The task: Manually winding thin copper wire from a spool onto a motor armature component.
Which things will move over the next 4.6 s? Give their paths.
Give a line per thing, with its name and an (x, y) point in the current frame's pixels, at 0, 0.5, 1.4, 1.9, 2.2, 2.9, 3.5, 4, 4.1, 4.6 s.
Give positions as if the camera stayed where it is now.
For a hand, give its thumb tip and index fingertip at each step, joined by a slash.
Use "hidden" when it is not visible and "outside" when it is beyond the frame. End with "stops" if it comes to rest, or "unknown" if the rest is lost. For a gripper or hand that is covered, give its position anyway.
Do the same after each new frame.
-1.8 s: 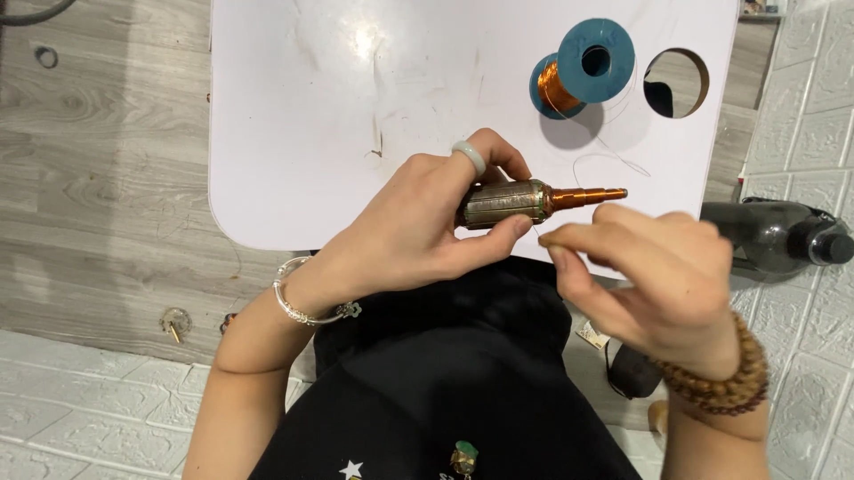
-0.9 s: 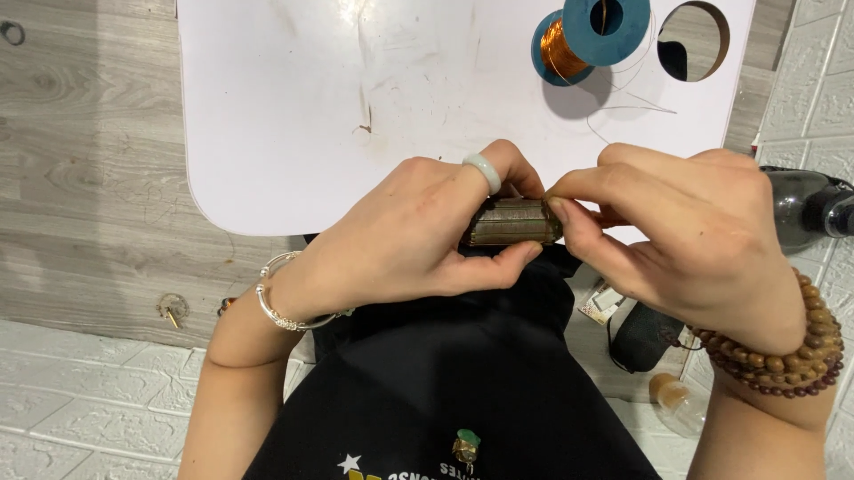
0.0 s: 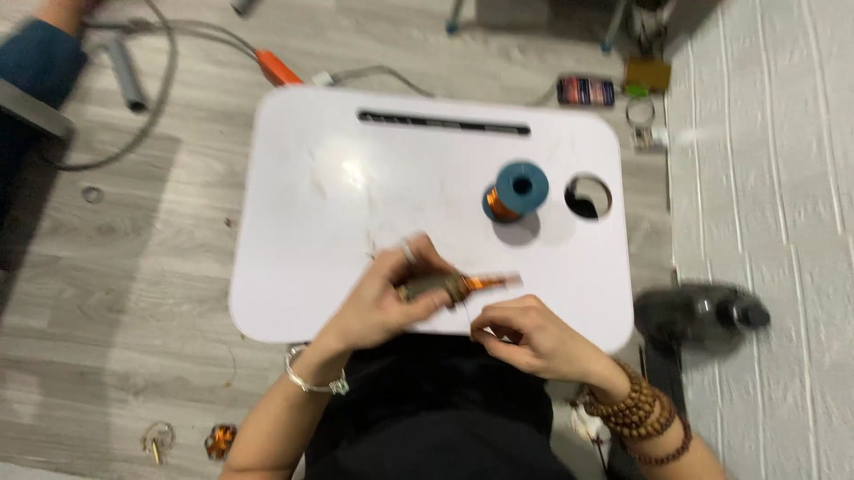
motor armature: (451, 287) (467, 307) (431, 271) (444, 338) (445, 314) (440, 292) (447, 277) (451, 290) (452, 293) (460, 292)
thin copper wire strand: (470, 324) (530, 262) (498, 283) (462, 312) (482, 301) (488, 291) (492, 289) (497, 276) (499, 279) (516, 287)
left hand: (449, 302)/(447, 282) (471, 324)/(460, 307) (430, 296)/(428, 268) (440, 364)/(434, 336) (445, 333)/(429, 312) (442, 311)/(431, 292) (440, 291)/(455, 264) (443, 309)/(455, 279) (443, 310)/(457, 281) (431, 302)/(467, 281)
right hand: (480, 343)/(473, 343) (548, 258)/(536, 250) (525, 300)/(522, 250) (466, 327)/(445, 309) (489, 311)/(486, 308) (497, 306)/(495, 302) (502, 297)/(500, 288) (507, 293)/(508, 287) (507, 290)/(510, 286) (522, 293)/(525, 285)

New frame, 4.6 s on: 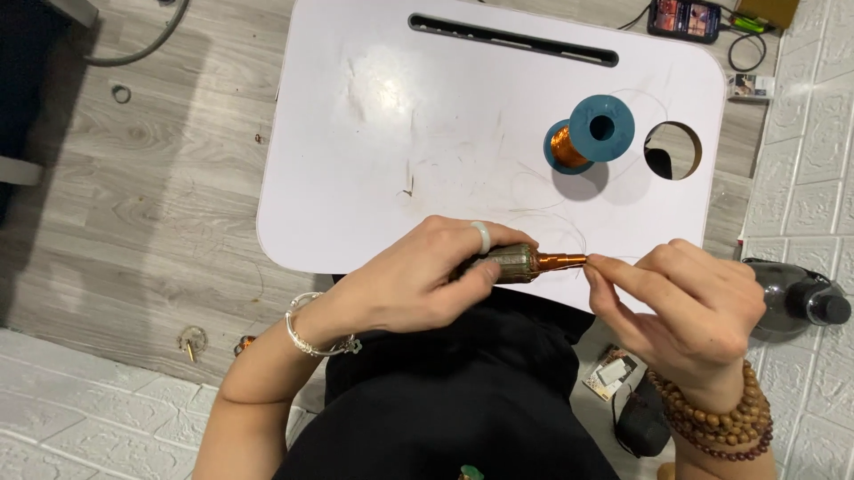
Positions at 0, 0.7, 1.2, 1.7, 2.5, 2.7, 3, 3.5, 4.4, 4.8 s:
motor armature: (523, 263) (511, 268) (516, 262) (516, 276) (526, 242) (517, 223) (519, 216) (518, 235) (509, 283) (514, 289)
thin copper wire strand: (584, 260) (578, 262) (546, 266) (536, 250) (545, 251) (531, 243) (526, 249) (521, 267) (522, 260) (524, 258)
left hand: (488, 272)/(532, 250) (501, 293)/(518, 265) (506, 285)/(509, 263) (509, 303)/(510, 280) (511, 273)/(517, 238) (506, 247)/(511, 224) (508, 236)/(511, 218) (509, 260)/(508, 231) (507, 305)/(498, 269) (510, 307)/(506, 265)
right hand: (590, 267)/(599, 259) (585, 274)/(595, 273) (562, 273)/(561, 269) (545, 270)/(547, 258) (551, 255)/(548, 239) (538, 257)/(538, 246) (528, 267)/(528, 267) (529, 279)/(529, 276) (529, 271)/(534, 269) (533, 269)/(537, 265)

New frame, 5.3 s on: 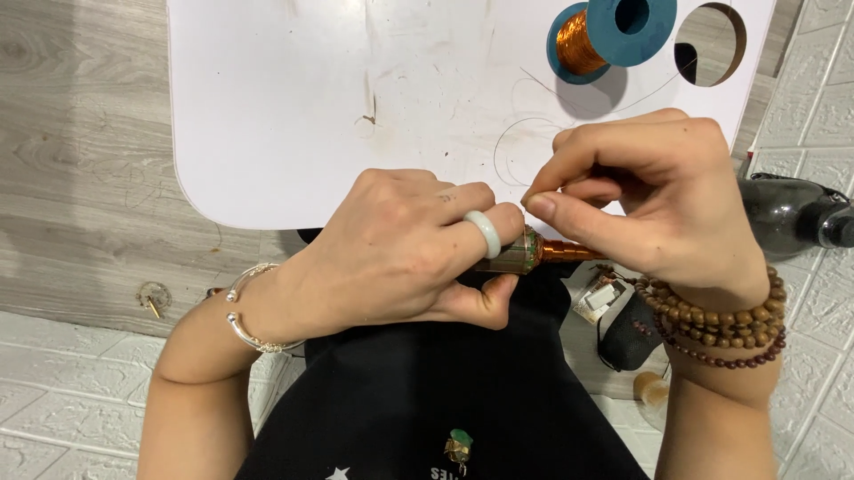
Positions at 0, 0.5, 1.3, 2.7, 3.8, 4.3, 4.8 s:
motor armature: (526, 249) (531, 227) (516, 155) (529, 231) (550, 179) (532, 144) (534, 185)
thin copper wire strand: (522, 197) (526, 189) (517, 200) (539, 192) (538, 202) (534, 193) (555, 199)
left hand: (511, 263)/(501, 224) (518, 250)/(511, 205) (512, 192)/(506, 137) (518, 261)/(505, 219) (524, 226)/(542, 146) (517, 185)/(521, 123) (521, 218)/(522, 175)
right hand: (536, 208)/(545, 204) (536, 195)/(527, 192) (526, 210)/(522, 211) (553, 208)/(550, 197) (546, 208)/(541, 167) (547, 206)/(547, 204) (571, 193)/(573, 198)

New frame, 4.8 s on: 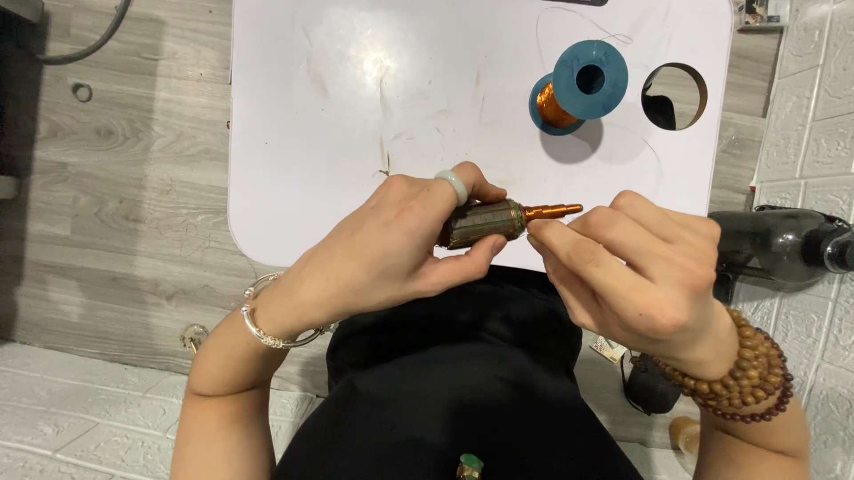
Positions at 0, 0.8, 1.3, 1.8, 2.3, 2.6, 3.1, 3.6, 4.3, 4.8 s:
motor armature: (504, 219) (527, 296) (514, 212) (505, 180) (491, 175) (493, 181) (481, 169) (479, 171) (467, 160) (469, 150)
thin copper wire strand: (527, 231) (521, 246) (520, 234) (509, 213) (514, 214) (525, 219) (523, 233) (525, 243) stops
left hand: (496, 246)/(495, 212) (499, 328)/(515, 276) (496, 243)/(501, 184) (492, 199)/(501, 153) (487, 210)/(496, 152) (487, 206)/(501, 165) (471, 182)/(504, 151) (480, 194)/(502, 159) (475, 181)/(486, 154) (478, 178)/(490, 131)
right hand: (541, 225)/(540, 228) (531, 256)/(529, 261) (532, 238)/(518, 223) (518, 228)/(514, 221) (527, 231)/(521, 221) (541, 236)/(534, 229) (539, 246)/(531, 249) (541, 256)/(530, 256) (538, 258)/(528, 259) (538, 263)/(534, 255)

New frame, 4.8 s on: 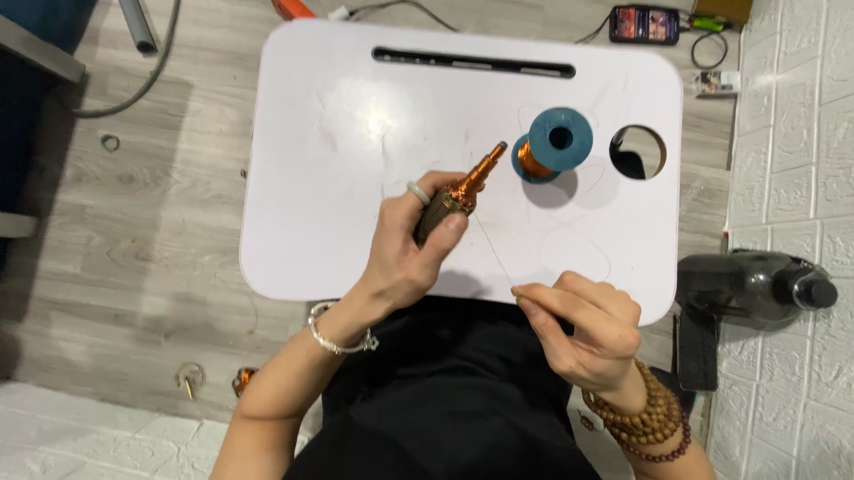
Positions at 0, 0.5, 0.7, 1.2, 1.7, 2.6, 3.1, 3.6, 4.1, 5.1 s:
motor armature: (458, 200) (450, 203) (453, 209) (464, 254) (456, 231) (445, 279) (479, 259) (476, 250) (477, 241) (479, 238)
thin copper wire strand: (507, 277) (505, 284) (518, 279) (538, 244) (534, 236) (465, 276) (490, 276) stops
left hand: (465, 223)/(475, 185) (462, 225)/(472, 195) (467, 233)/(471, 194) (460, 271)/(494, 234) (449, 240)/(482, 212) (438, 289)/(468, 267) (470, 276)/(476, 239) (470, 266)/(473, 229) (467, 243)/(481, 224) (474, 251)/(493, 220)
right hand: (520, 299)/(516, 291) (522, 294)/(510, 294) (533, 288)/(527, 287) (556, 243)/(552, 251) (546, 234)/(542, 236) (456, 271)/(448, 276) (493, 260)/(485, 267) (496, 265)/(490, 273) stops

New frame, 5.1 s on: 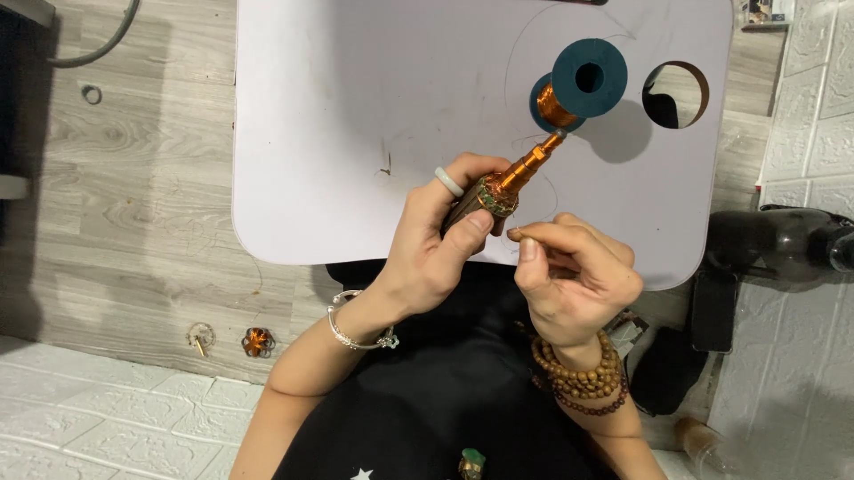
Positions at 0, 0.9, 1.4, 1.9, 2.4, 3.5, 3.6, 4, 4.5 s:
motor armature: (496, 195) (505, 203) (511, 218) (521, 227) (515, 220) (529, 237) (530, 238) (536, 241) (537, 239)
thin copper wire strand: (510, 232) (519, 235) (526, 239) (535, 248) (527, 242) (554, 251) (551, 253) (558, 254) (561, 252)
left hand: (489, 212)/(514, 171) (494, 212)/(526, 179) (505, 229)/(529, 181) (513, 247)/(532, 203) (505, 235)/(539, 198) (516, 260)/(548, 212) (511, 252)/(557, 208) (523, 255)/(563, 216) (525, 259)/(567, 214)
right hand: (520, 231)/(515, 235) (534, 241)/(524, 243) (533, 243)/(528, 246) (540, 248)/(538, 254) (534, 240)/(532, 251) (548, 245)/(550, 258) (548, 245)/(547, 257) (556, 247)/(555, 256) (563, 252)/(560, 243)

